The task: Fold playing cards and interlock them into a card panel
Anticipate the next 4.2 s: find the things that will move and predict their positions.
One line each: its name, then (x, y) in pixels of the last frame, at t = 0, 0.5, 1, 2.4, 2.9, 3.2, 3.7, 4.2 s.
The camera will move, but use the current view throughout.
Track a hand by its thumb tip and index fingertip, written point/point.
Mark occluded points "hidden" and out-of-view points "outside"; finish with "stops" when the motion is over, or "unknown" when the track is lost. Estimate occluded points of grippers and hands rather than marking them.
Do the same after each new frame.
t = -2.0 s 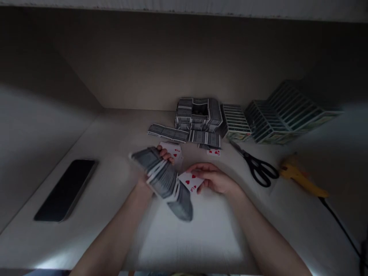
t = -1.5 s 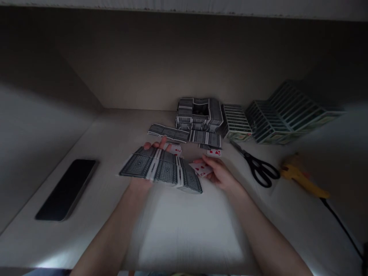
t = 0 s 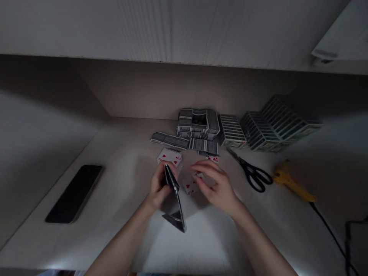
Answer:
interlocked playing card panel: (175, 198) (167, 198) (166, 202) (165, 200) (158, 206) (168, 207) (171, 209) (172, 208)
left hand: (176, 184)/(173, 176) (169, 184)/(169, 175) (172, 182)/(169, 179) (169, 176)/(173, 166) unknown
right hand: (196, 179)/(189, 169) (179, 191)/(171, 186) (182, 190)/(169, 196) (176, 193)/(172, 193) (176, 196)/(165, 197) (177, 197)/(166, 200) (182, 194)/(172, 201) (184, 198)/(175, 202)

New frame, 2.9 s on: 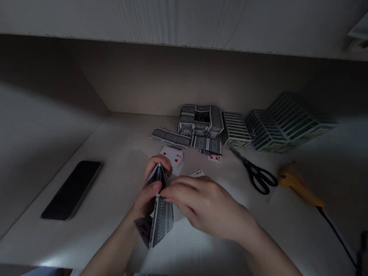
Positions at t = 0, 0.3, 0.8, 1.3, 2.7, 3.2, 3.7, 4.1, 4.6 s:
interlocked playing card panel: (158, 209) (167, 210) (172, 211) (173, 210) (176, 187) (204, 166) (204, 167) (203, 171) (198, 181)
right hand: (177, 199)/(164, 199) (178, 199)/(166, 202) (183, 196)/(173, 203) (185, 200)/(176, 204) (183, 227)/(174, 163) (221, 173)/(196, 161) (219, 174)/(196, 163) (218, 175)/(195, 168) (208, 183)/(183, 171)

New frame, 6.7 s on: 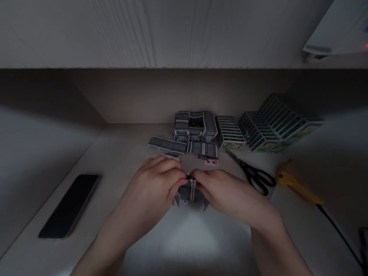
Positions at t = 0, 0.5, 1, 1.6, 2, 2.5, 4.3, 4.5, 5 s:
interlocked playing card panel: (191, 191) (191, 211) (188, 189) (195, 202) (185, 185) (193, 178) (164, 214) (176, 212) (175, 210)
left hand: (184, 179)/(187, 181) (186, 183)/(185, 187) (178, 174)/(179, 173) (179, 178)/(185, 176) (183, 160)/(188, 170) (185, 154)/(184, 151) (175, 168)/(185, 183) (183, 179)/(178, 189) (181, 175)/(179, 185)
right hand: (203, 186)/(197, 188) (195, 184)/(194, 189) (199, 174)/(193, 178) (197, 181)/(197, 183) (201, 160)/(200, 157) (208, 164)/(208, 166) (201, 177)/(204, 174) (207, 174)/(208, 170) (208, 171)/(207, 172)

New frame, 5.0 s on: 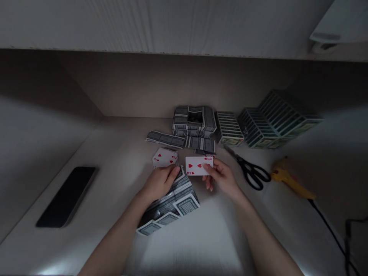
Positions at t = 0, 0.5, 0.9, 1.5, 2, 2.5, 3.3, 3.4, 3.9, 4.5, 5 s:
interlocked playing card panel: (171, 202) (171, 204) (171, 205) (172, 206) (171, 207) (170, 208) (160, 207) (160, 207) (160, 208) (157, 199) (160, 194)
three of hearts card: (200, 166) (198, 167) (198, 174) (198, 177) (195, 178) (194, 179) (188, 179) (188, 180) (189, 182) (181, 169) (180, 160)
two of hearts card: (166, 157) (166, 157) (166, 157) (166, 157) (166, 157) (166, 157) (166, 157) (164, 158) (165, 160) (194, 156) (192, 171)
left hand: (178, 169)/(176, 179) (181, 171)/(177, 179) (183, 174)/(178, 180) (186, 177)/(181, 183) (186, 176)/(181, 183) (187, 176)/(181, 184) (177, 180)/(174, 185) (177, 181)/(173, 186) (178, 182)/(174, 186) (169, 170)/(171, 174) (170, 162)/(168, 165)
right hand: (205, 166)/(204, 167) (204, 166)/(205, 170) (203, 172)/(200, 174) (201, 174)/(197, 175) (196, 176)/(194, 180) (194, 177)/(197, 184) (176, 161)/(181, 156) (173, 162)/(179, 156) (173, 163)/(181, 163) (203, 160)/(203, 157) (200, 167)/(200, 171)

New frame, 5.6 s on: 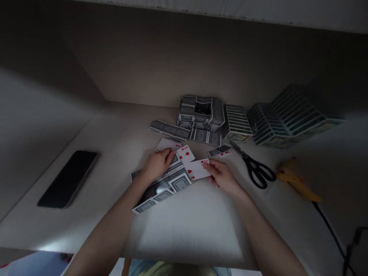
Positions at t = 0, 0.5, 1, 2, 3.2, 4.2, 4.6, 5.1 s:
interlocked playing card panel: (162, 184) (162, 185) (162, 184) (162, 184) (162, 184) (170, 170) stops
three of hearts card: (186, 154) (187, 157) (186, 156) (187, 158) (185, 155) (194, 151) stops
two of hearts card: (198, 169) (199, 173) (198, 172) (199, 173) (197, 170) (204, 162) stops
left hand: (175, 154)/(171, 157) (176, 156)/(172, 159) (175, 155)/(171, 158) (176, 156)/(172, 160) (175, 154)/(171, 158) (179, 171)/(187, 151) stops
right hand: (204, 165)/(200, 168) (204, 167)/(200, 171) (204, 166)/(201, 170) (203, 168)/(201, 172) (196, 170)/(204, 183) (206, 162)/(207, 166) (207, 163)/(210, 165) (205, 163)/(206, 165)

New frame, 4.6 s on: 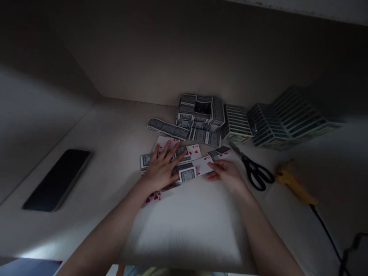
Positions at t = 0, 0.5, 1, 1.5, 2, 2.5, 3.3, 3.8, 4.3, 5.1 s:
interlocked playing card panel: (169, 170) (169, 169) (169, 169) (170, 169) (172, 190) (177, 198) (181, 197) (181, 197) (181, 197) (189, 190)
three of hearts card: (193, 152) (194, 151) (194, 150) (195, 151) (191, 152) (188, 157) (189, 155) (189, 154) (188, 154) (183, 150)
two of hearts card: (203, 165) (202, 165) (202, 165) (201, 167) (203, 166) (204, 164) (205, 161) (205, 161) (204, 161) (201, 151)
left hand: (181, 173)/(187, 153) (180, 171)/(187, 152) (180, 170)/(188, 151) (180, 171)/(188, 151) (178, 159)/(180, 156) (188, 165)/(188, 159) (193, 174)/(193, 170) (193, 174)/(192, 171) (193, 173)/(192, 170) (180, 158)/(182, 154)
right hand: (207, 164)/(210, 166) (205, 164)/(206, 167) (203, 166)/(204, 168) (200, 163)/(202, 173) (206, 159)/(203, 158) (203, 162)/(202, 158) (204, 157)/(201, 156) (204, 157)/(200, 157) (203, 159)/(200, 159) (202, 162)/(197, 154)

